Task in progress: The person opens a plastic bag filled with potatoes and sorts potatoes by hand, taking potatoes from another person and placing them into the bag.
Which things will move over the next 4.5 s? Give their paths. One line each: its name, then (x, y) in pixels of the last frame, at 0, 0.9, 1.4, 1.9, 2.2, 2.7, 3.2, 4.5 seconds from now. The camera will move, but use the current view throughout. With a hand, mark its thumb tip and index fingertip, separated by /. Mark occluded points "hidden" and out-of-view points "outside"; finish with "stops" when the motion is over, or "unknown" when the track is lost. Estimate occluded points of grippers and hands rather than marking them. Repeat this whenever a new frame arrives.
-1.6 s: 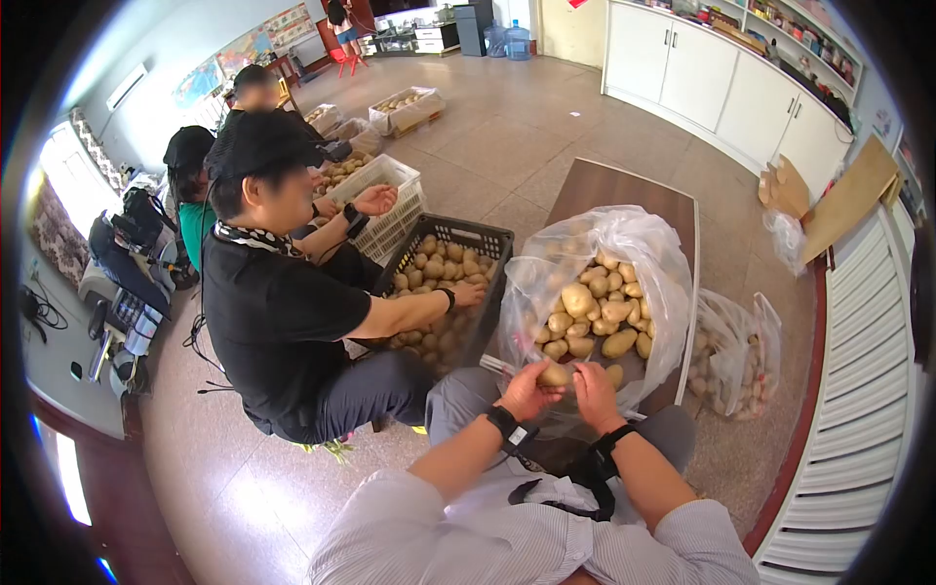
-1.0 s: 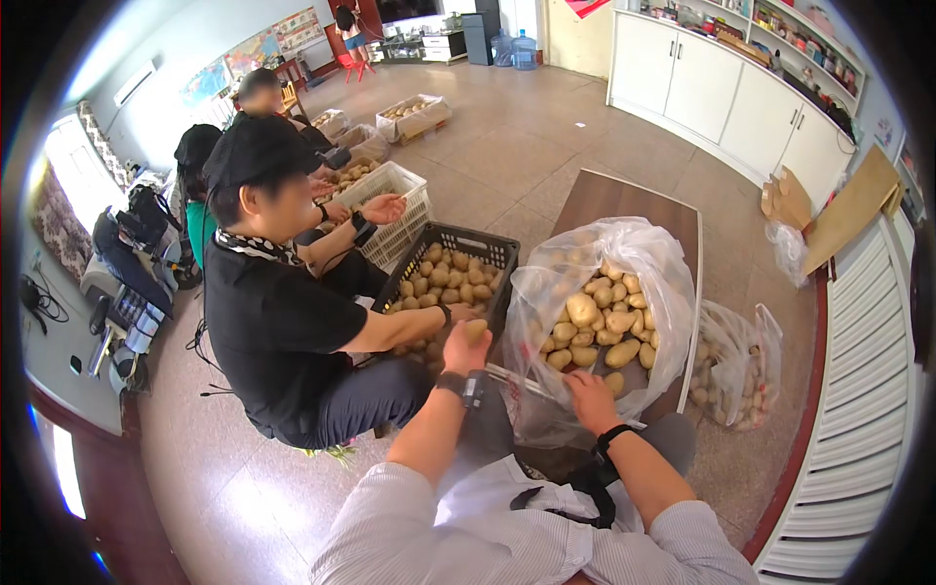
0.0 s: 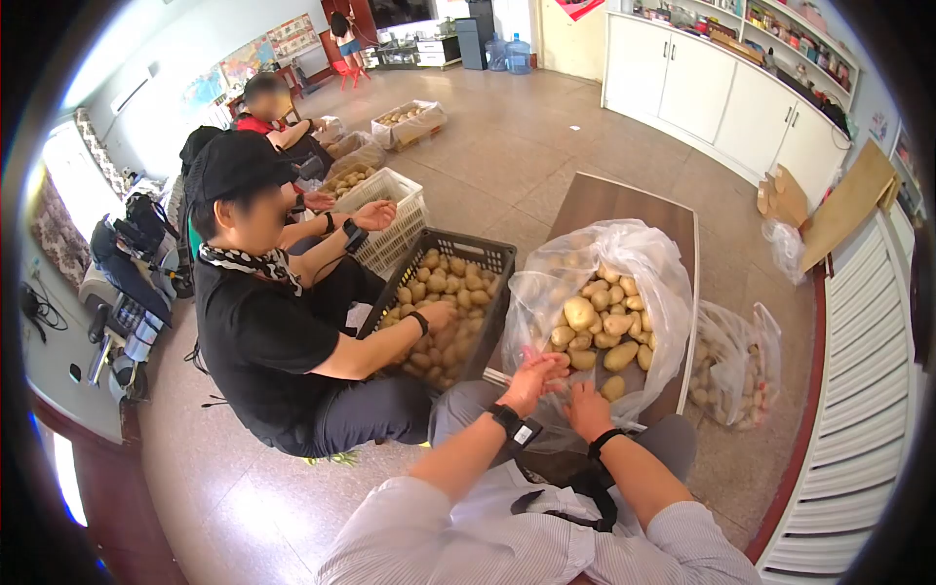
yellow-brown potato: hidden (561, 387) (551, 383) (539, 374) (538, 373) (534, 371) (473, 332) hidden
left hand: (550, 354)/(556, 351) (556, 379)/(557, 382) (547, 364)/(555, 373) (529, 358)/(538, 362) (526, 358)/(537, 364) (524, 355)/(536, 360) (467, 323)/(476, 321) (564, 375)/(566, 382)
right hand: (567, 405)/(577, 388) (576, 379)/(580, 378) (569, 376)/(567, 362) (560, 388)/(556, 377) (560, 387)/(560, 376) (560, 400)/(559, 386) (567, 409)/(574, 388) (567, 388)/(569, 379)

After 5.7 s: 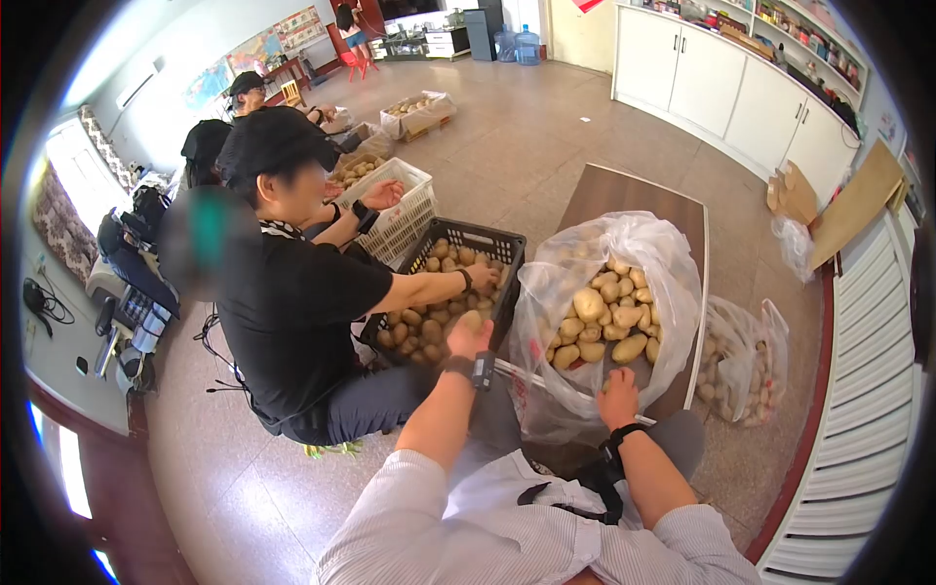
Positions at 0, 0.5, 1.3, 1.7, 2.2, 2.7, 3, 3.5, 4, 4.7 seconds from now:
oval yellow-brown potato: hidden hidden (600, 373) (571, 384) (527, 338) (470, 322) hidden hidden hidden hidden
left hand: (462, 312)/(468, 309) (465, 315)/(458, 316) (562, 355)/(563, 358) (575, 363)/(583, 370) (521, 323)/(534, 326) (461, 316)/(467, 311) (466, 315)/(462, 320) (535, 337)/(520, 346) (559, 350)/(551, 365) (564, 366)/(556, 372)
right hand: (603, 390)/(613, 370) (601, 392)/(610, 372) (593, 370)/(602, 358) (585, 365)/(579, 367) (592, 371)/(584, 378) (593, 373)/(585, 381) (596, 372)/(591, 376) (656, 358)/(685, 360) (631, 365)/(635, 378) (631, 376)/(648, 389)

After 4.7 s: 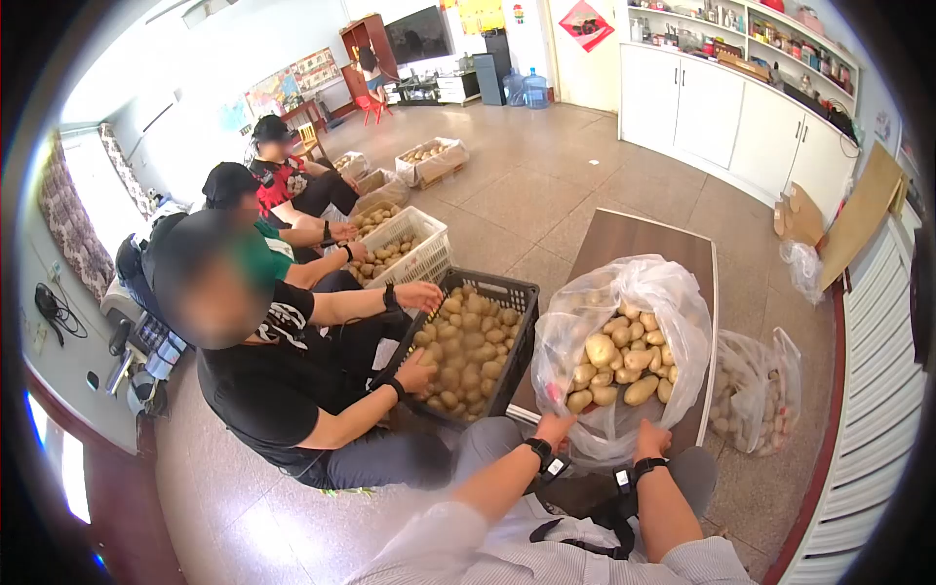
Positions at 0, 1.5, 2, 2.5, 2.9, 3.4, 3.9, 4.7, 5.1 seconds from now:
left hand: (576, 410)/(569, 416) (596, 405)/(600, 415) (597, 418)/(598, 429) (600, 429)/(598, 434) (592, 429)/(593, 437) (593, 435)/(599, 442) (572, 420)/(571, 430) (579, 400)/(578, 380) (572, 431)/(560, 408)
right hand: (643, 417)/(661, 428) (615, 418)/(611, 425) (619, 425)/(616, 426) (619, 432)/(617, 434) (618, 438)/(617, 441) (614, 447)/(612, 446) (616, 445)/(626, 437) (636, 402)/(649, 385) (656, 386)/(668, 365)

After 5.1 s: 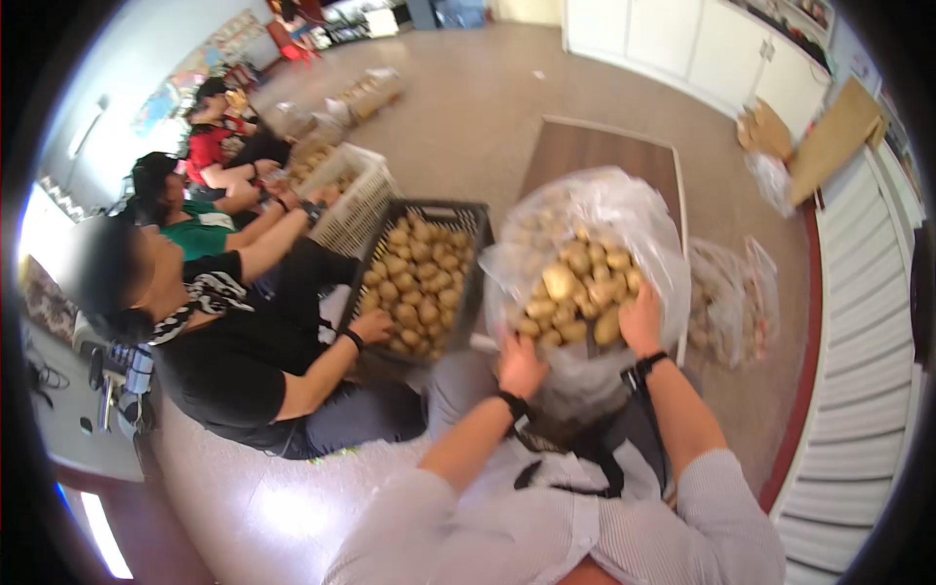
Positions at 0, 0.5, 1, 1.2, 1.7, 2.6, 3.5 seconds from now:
yellow-brown potato: hidden (597, 304) (563, 341) (558, 351) (500, 307) (445, 300) hidden
left hand: (543, 357)/(527, 333) (547, 351)/(539, 344) (547, 327)/(552, 333) (549, 331)/(559, 339) (480, 293)/(499, 293) (450, 302)/(447, 299) (525, 322)/(530, 324)
right hand: (629, 300)/(640, 277) (603, 313)/(602, 287) (559, 347)/(572, 339) (560, 351)/(570, 351) (595, 330)/(598, 322) (598, 338)/(608, 310) (602, 327)/(617, 311)

